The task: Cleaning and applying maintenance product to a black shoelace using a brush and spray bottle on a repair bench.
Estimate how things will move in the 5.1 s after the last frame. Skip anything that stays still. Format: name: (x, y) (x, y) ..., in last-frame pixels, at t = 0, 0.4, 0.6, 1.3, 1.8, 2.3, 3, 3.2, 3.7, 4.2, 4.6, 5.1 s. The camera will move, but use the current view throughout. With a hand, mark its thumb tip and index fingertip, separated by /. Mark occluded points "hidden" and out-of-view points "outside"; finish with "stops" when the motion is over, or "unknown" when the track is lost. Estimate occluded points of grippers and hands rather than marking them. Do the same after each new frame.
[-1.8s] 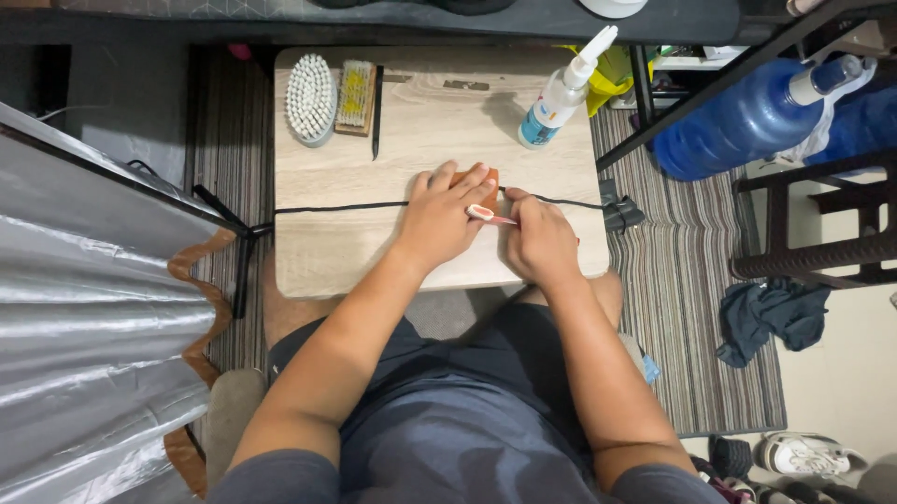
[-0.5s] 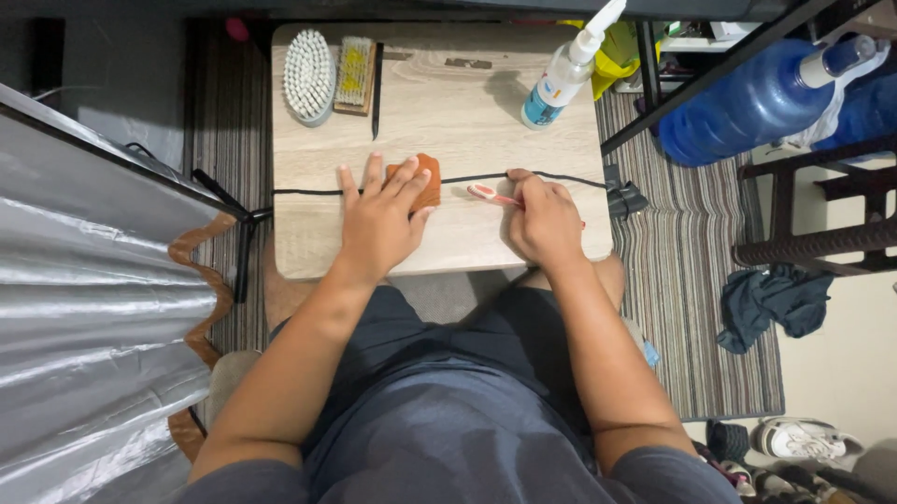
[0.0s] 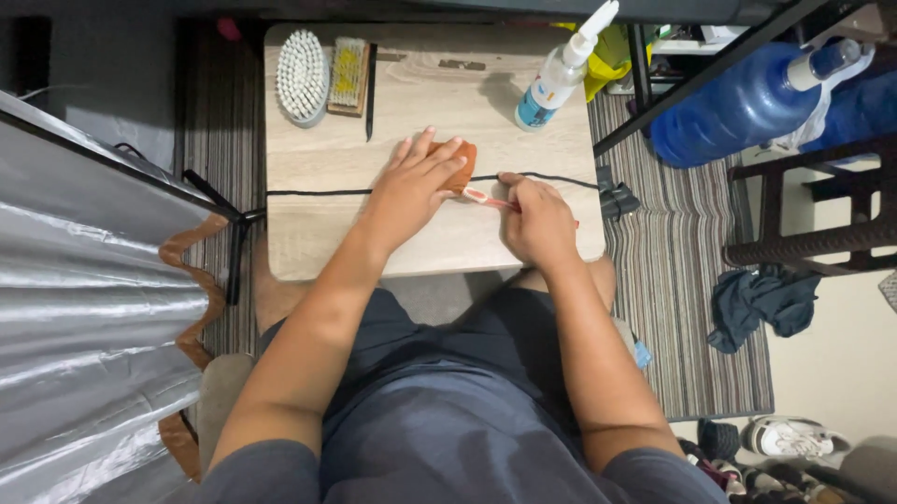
orange cleaning pad: (451, 165) (463, 164) (480, 166) (474, 171) (498, 175) (469, 176) (386, 175) stops
red toothbrush: (519, 209) (517, 207) (519, 208) (545, 214) (548, 213) (551, 210) (550, 208) (552, 207) (533, 177) (462, 115) (451, 98) (447, 102)
left hand: (451, 193)/(465, 159) (463, 196)/(480, 160) (480, 198)/(496, 160) (475, 202)/(488, 166) (496, 206)/(511, 174) (473, 206)/(480, 173) (394, 204)/(394, 170) stops
right hand: (511, 208)/(512, 203) (514, 210)/(514, 203) (514, 208)/(513, 204) (534, 205)/(521, 188) (535, 208)/(533, 201) (542, 205)/(541, 205) (543, 203)/(541, 204) (543, 200)/(540, 203) (526, 172)/(517, 166) (461, 136)/(460, 109) (457, 100)/(454, 92) (445, 96)/(443, 87)

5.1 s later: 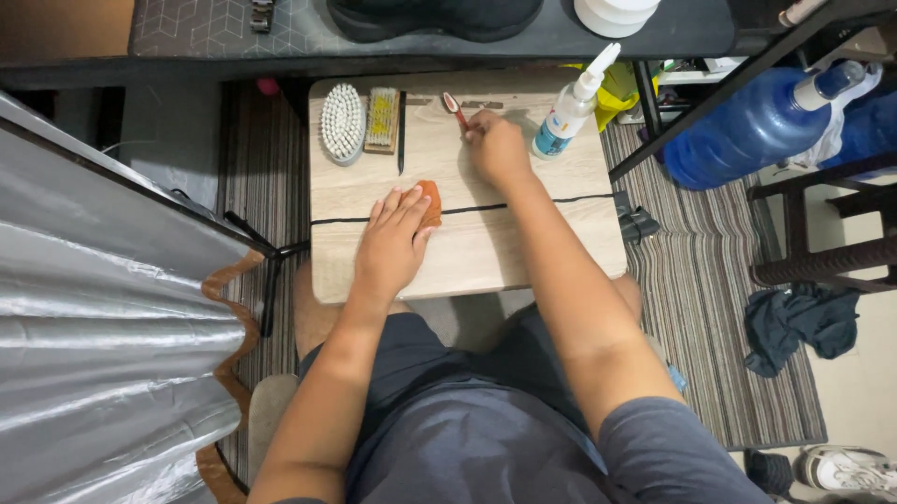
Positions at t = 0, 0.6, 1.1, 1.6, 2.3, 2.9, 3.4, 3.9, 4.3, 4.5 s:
orange cleaning pad: (422, 204) (422, 203) (424, 203) (425, 203) (424, 204) (499, 209) (520, 207) (512, 204) (478, 211) (466, 213)
red toothbrush: (474, 139) (485, 138) (514, 134) stops
left hand: (429, 230)/(429, 200) (429, 229)/(429, 198) (431, 230)/(430, 198) (431, 231)/(430, 200) (430, 232)/(429, 201) (505, 237)/(511, 204) (524, 232)/(530, 201) (512, 225)/(519, 202) (477, 236)/(482, 209) (470, 242)/(472, 213)
right hand: (471, 134)/(468, 126) (482, 129)/(481, 128) (456, 245)/(457, 212) (479, 244)/(492, 207) (513, 232)/(530, 199) (529, 239)/(540, 213) stops

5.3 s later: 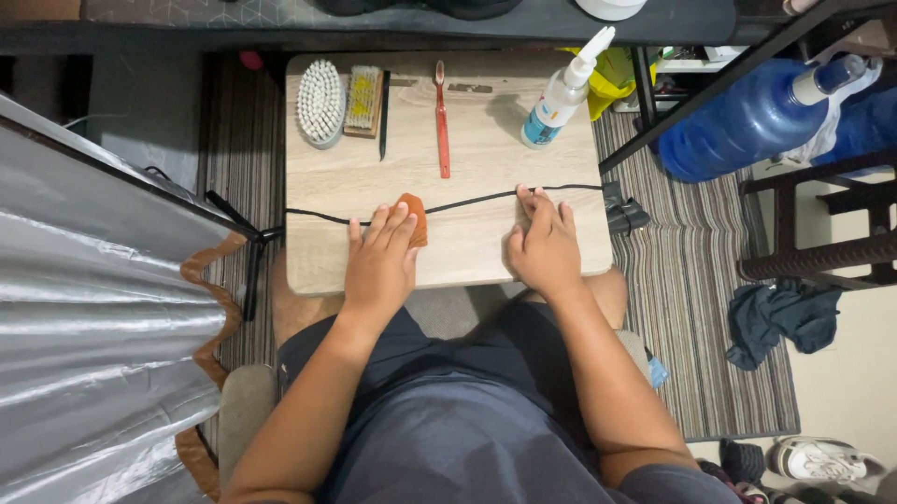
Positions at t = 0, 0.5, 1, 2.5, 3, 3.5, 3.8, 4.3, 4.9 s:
orange cleaning pad: (408, 220) (404, 217) (399, 216) (403, 201) (392, 194) (500, 191) (511, 186) (505, 187) (464, 197)
left hand: (414, 250)/(413, 217) (411, 246)/(409, 215) (406, 245)/(402, 214) (411, 229)/(407, 199) (402, 221)/(396, 192) (505, 223)/(513, 190) (514, 223)/(525, 185) (514, 227)/(514, 187) (466, 227)/(472, 198)

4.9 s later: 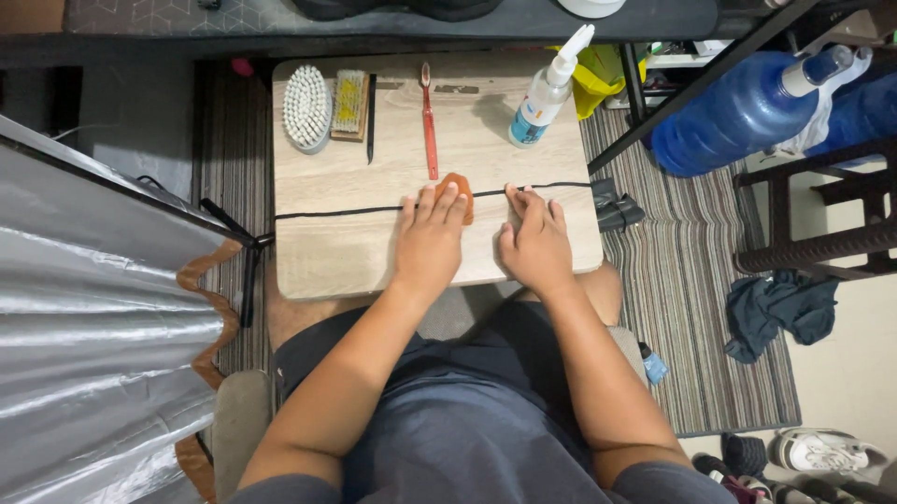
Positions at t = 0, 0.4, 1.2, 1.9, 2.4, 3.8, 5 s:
orange cleaning pad: (454, 199) (405, 207) (403, 210) (404, 209) (405, 208) (376, 214) (416, 201)
left hand: (456, 229)/(462, 199) (410, 240)/(414, 209) (412, 241)/(413, 209) (412, 239)/(412, 206) (410, 238)/(414, 207) (383, 244)/(385, 213) (425, 230)/(423, 199)
right hand: (505, 230)/(518, 198) (505, 230)/(519, 199) (468, 188)/(468, 176) (453, 154)/(451, 143) (534, 79)/(604, 31) (424, 233)/(422, 207) (455, 227)/(446, 200)

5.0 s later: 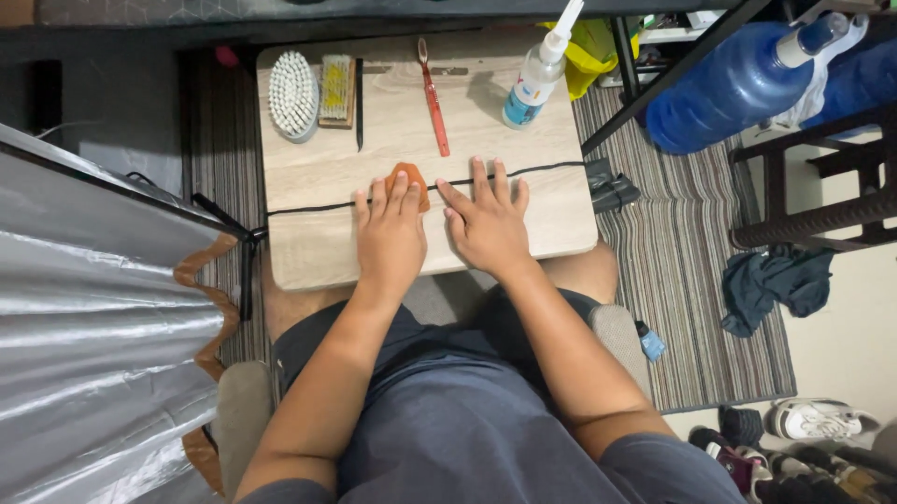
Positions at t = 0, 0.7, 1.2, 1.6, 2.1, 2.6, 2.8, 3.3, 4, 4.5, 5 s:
spray bottle with blue label: (535, 78) (535, 78) (535, 78) (535, 78) (535, 78) (537, 74) (547, 75) (485, 263) (476, 262) (490, 260) (536, 92)
left hand: (418, 216)/(414, 185) (409, 215)/(404, 188) (413, 215)/(402, 186) (412, 217)/(399, 178) stops
right hand: (448, 212)/(438, 185) (449, 209)/(443, 183) (448, 209)/(445, 183) (428, 215)/(422, 189) (472, 191)/(470, 174) (526, 59)/(599, 19) (536, 62)/(605, 9) (453, 222)/(453, 220) (446, 214)/(448, 218) (462, 209)/(464, 214) (541, 41)/(555, 24)

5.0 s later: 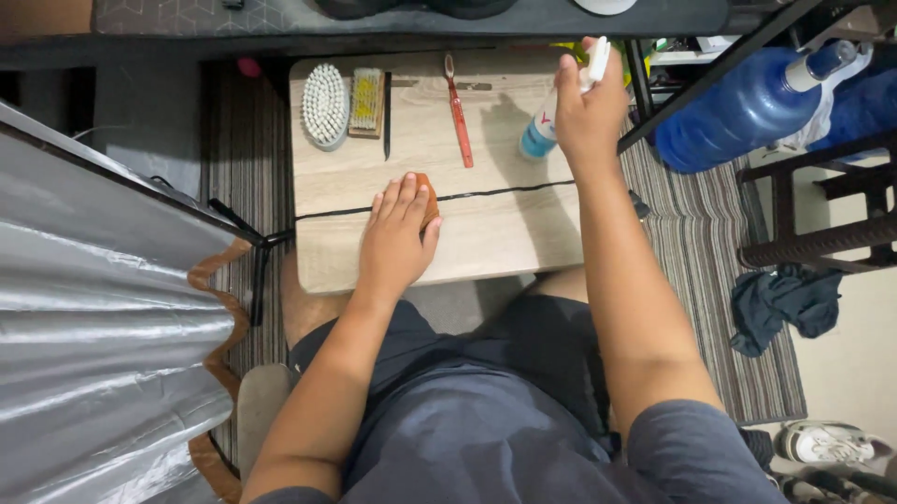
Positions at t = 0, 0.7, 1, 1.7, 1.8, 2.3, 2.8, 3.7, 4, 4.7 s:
red toothbrush: (458, 111) (458, 111) (456, 109) (486, 203) (486, 227) (464, 245) (465, 240) (464, 238) (492, 228) (475, 221)
right hand: (569, 61)/(583, 46) (544, 107)/(586, 96) (458, 145)/(468, 116) (494, 220)/(486, 199) (491, 241)/(482, 218) (464, 258)/(458, 226) (465, 248)/(459, 218) (465, 245)/(457, 219) (490, 232)/(488, 208) (473, 234)/(467, 206)

